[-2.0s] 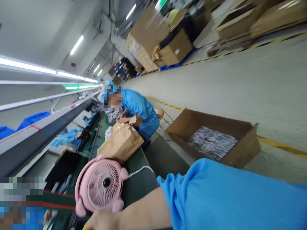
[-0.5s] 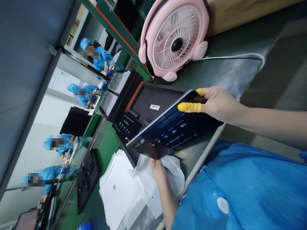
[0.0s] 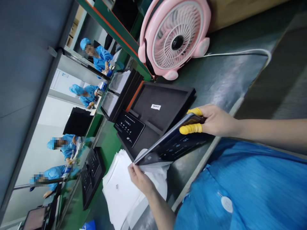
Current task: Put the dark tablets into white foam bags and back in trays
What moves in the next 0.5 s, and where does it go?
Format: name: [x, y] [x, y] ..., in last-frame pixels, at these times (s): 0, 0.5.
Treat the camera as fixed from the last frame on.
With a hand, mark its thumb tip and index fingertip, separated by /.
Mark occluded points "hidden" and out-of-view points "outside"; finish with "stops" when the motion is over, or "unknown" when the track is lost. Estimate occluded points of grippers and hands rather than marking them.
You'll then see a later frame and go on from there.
dark tablet with printed screen film: [174, 143] [165, 132]
white foam bag: [154, 174] [136, 155]
left hand: [144, 159]/[146, 159] [163, 161]/[169, 170]
right hand: [189, 134]/[183, 128] [172, 119]/[173, 117]

